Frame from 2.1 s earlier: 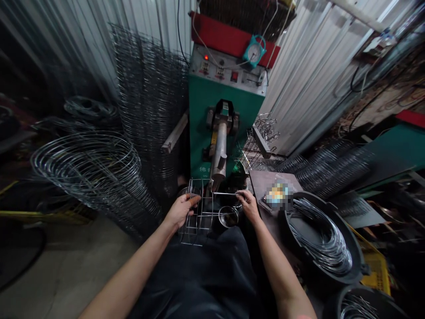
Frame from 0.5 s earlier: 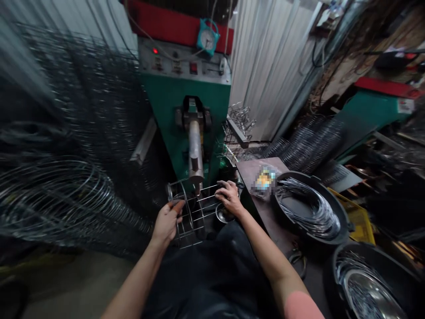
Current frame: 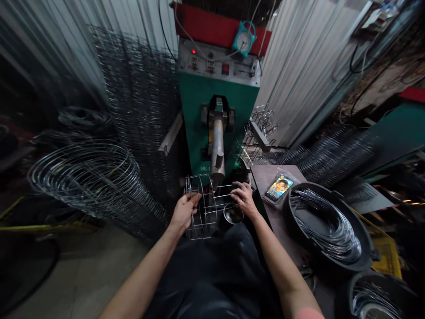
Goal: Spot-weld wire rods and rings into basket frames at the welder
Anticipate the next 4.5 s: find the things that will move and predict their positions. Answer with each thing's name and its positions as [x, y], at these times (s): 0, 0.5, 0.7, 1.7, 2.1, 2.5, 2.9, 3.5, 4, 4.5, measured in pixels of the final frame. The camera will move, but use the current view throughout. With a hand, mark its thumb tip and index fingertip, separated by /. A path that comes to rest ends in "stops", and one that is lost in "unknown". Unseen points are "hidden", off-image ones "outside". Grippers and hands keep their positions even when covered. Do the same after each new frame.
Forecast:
wire basket frame with arched handle: [206, 206] [206, 204] [206, 204] [204, 205] [205, 203] [205, 209] [187, 238] [211, 273] [220, 245] [207, 239]
left hand: [203, 195]/[198, 196] [203, 190]/[199, 191] [204, 189]/[198, 190] [205, 188]/[198, 189] [204, 189]/[199, 189] [203, 196]/[197, 195] [167, 230]/[165, 226] [182, 271]/[191, 259] [179, 239]/[189, 231] [209, 258]/[193, 231]
right hand: [231, 194]/[229, 196] [231, 190]/[229, 191] [231, 189]/[229, 190] [231, 189]/[230, 190] [230, 190]/[229, 191] [230, 196]/[229, 196] [255, 212]/[253, 198] [249, 279]/[238, 276] [246, 281]/[240, 275] [224, 265]/[220, 262]

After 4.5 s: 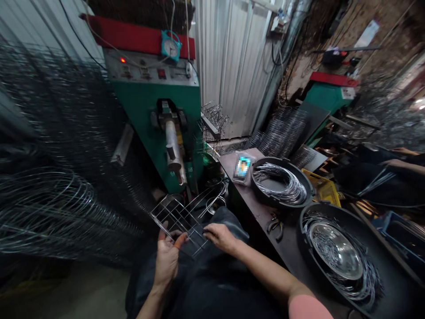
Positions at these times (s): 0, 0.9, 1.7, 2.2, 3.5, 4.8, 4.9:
wire basket frame with arched handle: [183, 222] [177, 238] [176, 228] [177, 214] [182, 202] [177, 197] [177, 196]
left hand: [186, 232]/[167, 220] [173, 255]/[158, 234] [172, 232]/[161, 224] [173, 209]/[164, 207] [175, 193]/[167, 194] [171, 188]/[163, 189] [171, 188]/[163, 189]
right hand: [203, 237]/[200, 236] [223, 197]/[224, 196] [202, 207]/[200, 205] [196, 191]/[198, 192] [193, 175]/[196, 178] [190, 181]/[194, 182] [190, 180]/[194, 181]

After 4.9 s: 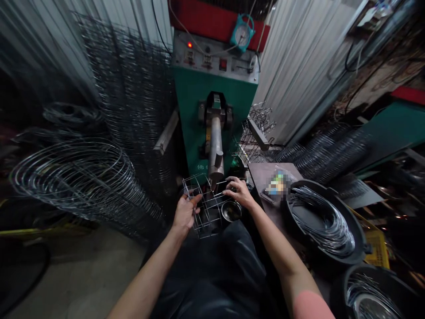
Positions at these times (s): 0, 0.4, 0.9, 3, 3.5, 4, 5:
wire basket frame with arched handle: [206, 205] [205, 204] [205, 205] [213, 316] [195, 284] [196, 306] [198, 291]
left hand: [203, 196]/[193, 192] [202, 193]/[192, 189] [202, 191]/[193, 188] [197, 256]/[195, 220] [192, 214]/[195, 207] [195, 213]/[194, 208] [197, 204]/[203, 199]
right hand: [223, 190]/[226, 191] [221, 187]/[224, 188] [220, 186]/[224, 188] [229, 226]/[230, 214] [223, 209]/[219, 206] [222, 207]/[218, 206] [221, 205]/[216, 200]

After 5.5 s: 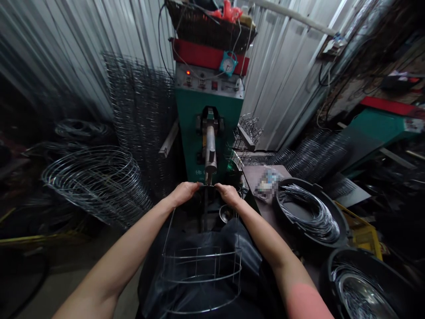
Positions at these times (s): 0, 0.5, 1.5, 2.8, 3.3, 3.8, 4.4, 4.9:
wire basket frame with arched handle: [201, 261] [202, 260] [200, 260] [189, 278] [195, 273] [191, 259] [184, 249] hidden
right hand: [217, 190]/[213, 187] [216, 189]/[214, 188] [216, 189]/[216, 190] [229, 202]/[223, 210] [235, 207]/[230, 211] [242, 203]/[235, 205] [348, 286]/[348, 284] [352, 300]/[350, 300]

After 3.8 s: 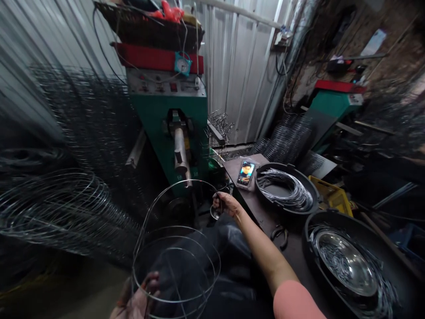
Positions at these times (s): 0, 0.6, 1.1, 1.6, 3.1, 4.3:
wire basket frame with arched handle: [177, 259] [167, 251] hidden hidden [174, 229] [168, 220]
short wire piece: hidden hidden hidden [332, 244] [194, 194] hidden
left hand: [137, 289]/[147, 271] [155, 257]/[147, 270] unknown
right hand: [218, 194]/[213, 198] [323, 242]/[323, 240] [328, 252]/[326, 253] [329, 241]/[329, 245] [193, 193]/[194, 199] [192, 219]/[191, 221]

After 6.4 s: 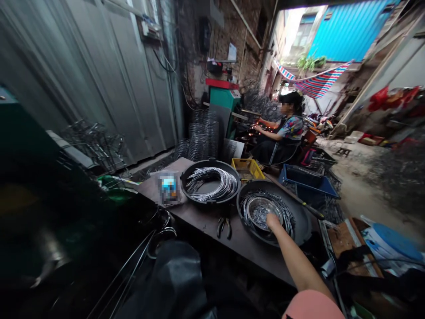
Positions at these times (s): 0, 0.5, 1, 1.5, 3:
short wire piece: hidden [206, 218] [55, 299] [55, 281] [42, 262]
right hand: [269, 220]/[267, 220] [206, 219]/[208, 221] [48, 305]/[71, 304] [54, 279]/[71, 281] [50, 262]/[41, 266]

